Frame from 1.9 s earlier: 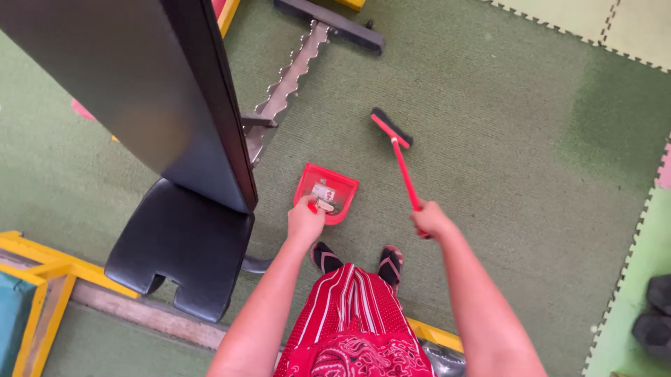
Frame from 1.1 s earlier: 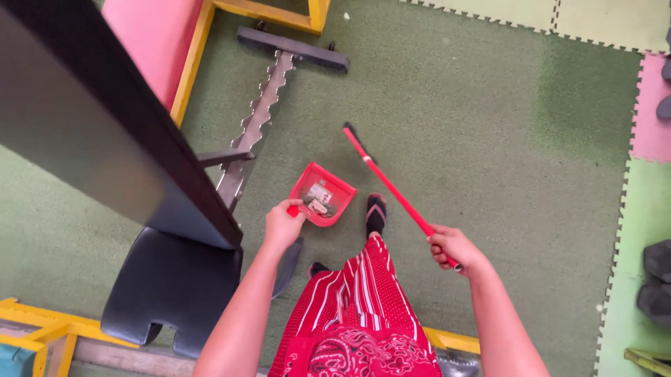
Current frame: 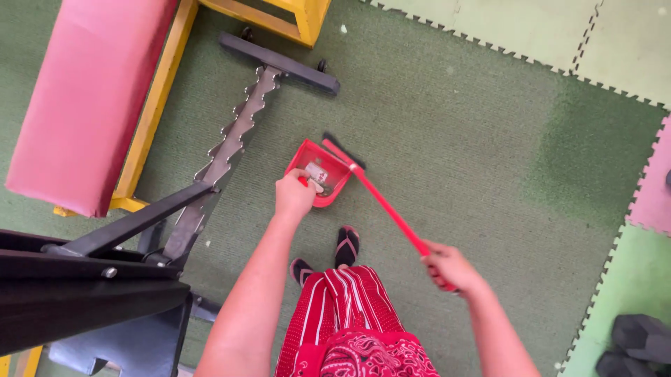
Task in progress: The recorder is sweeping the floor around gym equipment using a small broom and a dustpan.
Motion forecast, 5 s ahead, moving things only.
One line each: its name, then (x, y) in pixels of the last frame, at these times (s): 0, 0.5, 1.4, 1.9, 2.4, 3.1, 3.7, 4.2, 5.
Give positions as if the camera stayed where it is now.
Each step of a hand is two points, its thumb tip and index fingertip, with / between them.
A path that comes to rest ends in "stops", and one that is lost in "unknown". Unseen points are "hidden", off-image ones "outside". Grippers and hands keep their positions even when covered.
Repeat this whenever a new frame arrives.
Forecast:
red broom with black bristles: (384, 203) (370, 155) (319, 213) (355, 218) (326, 188) (322, 170) (266, 250) (288, 236) (277, 259)
red long-handled dustpan: (319, 173) (315, 172) (285, 210) (267, 226) (242, 247) (222, 254) (215, 260) (209, 279) (214, 285)
left hand: (311, 181)/(305, 174) (303, 182)/(297, 175) (274, 221)/(270, 210) (237, 254)/(235, 240) (223, 279)/(217, 268) (199, 290)/(194, 280) (195, 291)/(191, 281) (195, 301)/(190, 290) (195, 310)/(192, 297)
right hand: (424, 261)/(419, 240) (370, 213)/(370, 204) (335, 269)/(331, 253) (384, 267)/(381, 245) (336, 233)/(337, 237) (344, 211)/(340, 205) (319, 292)/(314, 270) (298, 297)/(300, 285) (290, 308)/(289, 300)

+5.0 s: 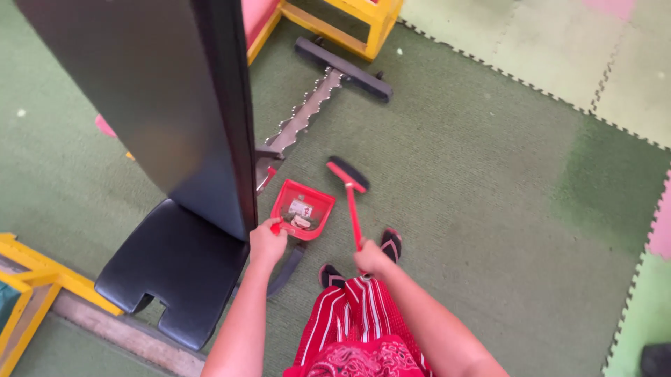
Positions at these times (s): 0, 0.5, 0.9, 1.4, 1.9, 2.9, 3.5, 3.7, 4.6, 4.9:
red broom with black bristles: (352, 204) (402, 207) (528, 160) (590, 137) (530, 139) (528, 146) (627, 164) (559, 150) (557, 86) (509, 108)
red long-handled dustpan: (302, 209) (359, 196) (456, 145) (524, 98) (523, 92) (514, 100) (527, 109) (532, 109) (498, 74) (490, 67)
left hand: (282, 228)/(278, 219) (330, 204)/(327, 192) (426, 155)/(423, 143) (497, 105)/(492, 97) (516, 94)/(507, 88) (515, 99)/(502, 102) (518, 109)/(506, 104) (526, 109)/(514, 105) (490, 86)/(473, 84) (493, 71)/(476, 72)
right hand: (359, 252)/(357, 246) (433, 266)/(421, 256) (531, 218)/(524, 207) (581, 177)/(579, 177) (537, 188)/(531, 181) (533, 198)/(530, 186) (617, 194)/(620, 196) (543, 193)/(540, 191) (559, 126)/(556, 125) (539, 152)/(531, 141)

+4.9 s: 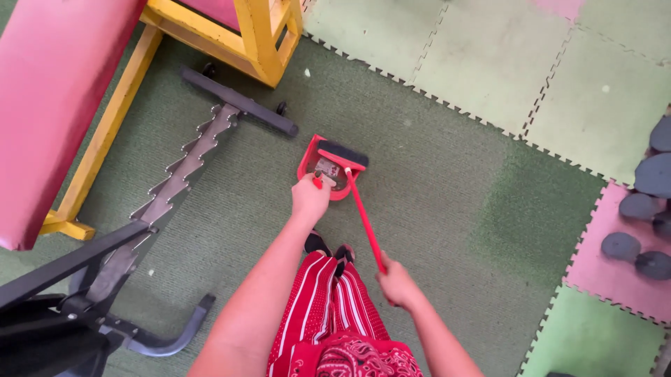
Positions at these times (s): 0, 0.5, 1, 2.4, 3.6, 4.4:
red broom with black bristles: (361, 208) (378, 137) (362, 66) (411, 144) (372, 189) (444, 195)
red long-handled dustpan: (328, 170) (329, 154) (334, 136) (340, 171) (325, 202) (383, 213)
left hand: (327, 179)/(315, 174) (318, 179)/(306, 172) (338, 171)/(328, 167) (326, 197)/(321, 192) (331, 214)/(320, 207) (385, 233)/(377, 226)
right hand: (379, 272)/(382, 248) (421, 194)/(417, 173) (402, 102)/(395, 96) (478, 171)/(459, 154) (404, 237)/(398, 222) (471, 246)/(461, 233)

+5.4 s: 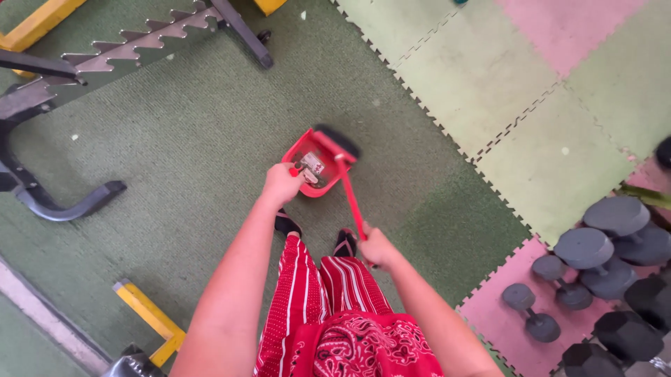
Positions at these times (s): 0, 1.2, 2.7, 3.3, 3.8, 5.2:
red broom with black bristles: (348, 188) (224, 77) outside outside outside outside
red long-handled dustpan: (316, 163) (159, 46) outside outside outside outside
left hand: (304, 175)/(299, 170) (141, 173)/(124, 154) outside outside outside outside
right hand: (362, 243)/(363, 221) (282, 175)/(284, 136) outside outside outside outside

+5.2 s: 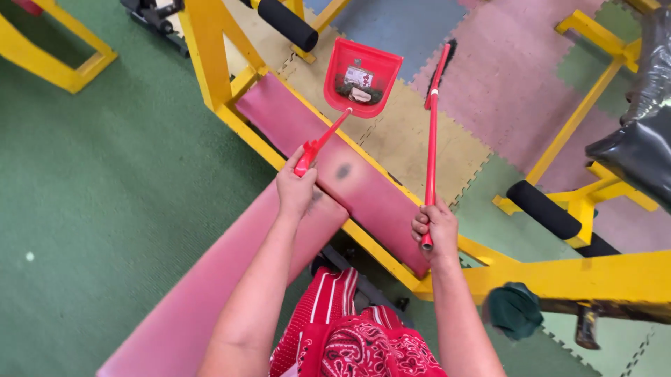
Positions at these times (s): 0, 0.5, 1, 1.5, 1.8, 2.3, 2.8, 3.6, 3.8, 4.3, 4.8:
red broom with black bristles: (433, 140) (406, 101) (411, 81) (404, 16) outside (395, 21) outside outside outside outside outside
red long-handled dustpan: (362, 79) (344, 48) (340, 47) (349, 30) (352, 19) (365, 14) outside outside outside outside outside
left hand: (314, 169)/(303, 146) (295, 129)/(288, 110) (299, 108)/(291, 88) (323, 78)/(314, 67) (350, 45)/(339, 39) (361, 24)/(344, 28) (366, 13)/(356, 10) (380, 8)/(370, 7) outside outside outside
right hand: (424, 207)/(425, 192) (396, 176)/(399, 155) (405, 134)/(405, 131) (415, 60)/(418, 57) (446, 22)/(444, 20) (426, 53)/(415, 52) (507, 8)/(503, 14) (500, 17)/(493, 22) (522, 5)/(520, 2) (425, 19)/(419, 20) outside

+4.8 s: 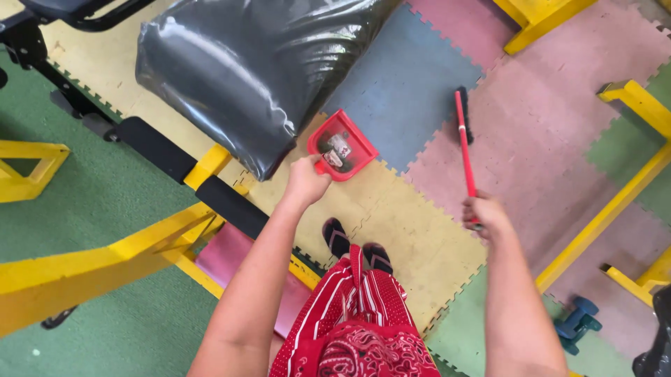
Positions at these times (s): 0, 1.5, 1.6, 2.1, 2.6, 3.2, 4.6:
red broom with black bristles: (465, 153) outside (461, 6) (493, 67) (406, 133) (433, 150) (369, 272)
red long-handled dustpan: (342, 147) (415, 18) (416, 15) (406, 36) (365, 114) (314, 184) (341, 267)
left hand: (326, 172)/(320, 153) (397, 51)/(382, 41) (397, 45)/(382, 35) (375, 73)/(367, 58) (354, 136)/(343, 124) (306, 214)/(295, 198) (323, 289)/(315, 269)
right hand: (466, 201)/(465, 197) (471, 61)/(470, 56) (460, 82)/(465, 65) (541, 130)/(527, 119) (420, 199)/(418, 188) (448, 193)/(445, 184) (405, 327)/(400, 299)

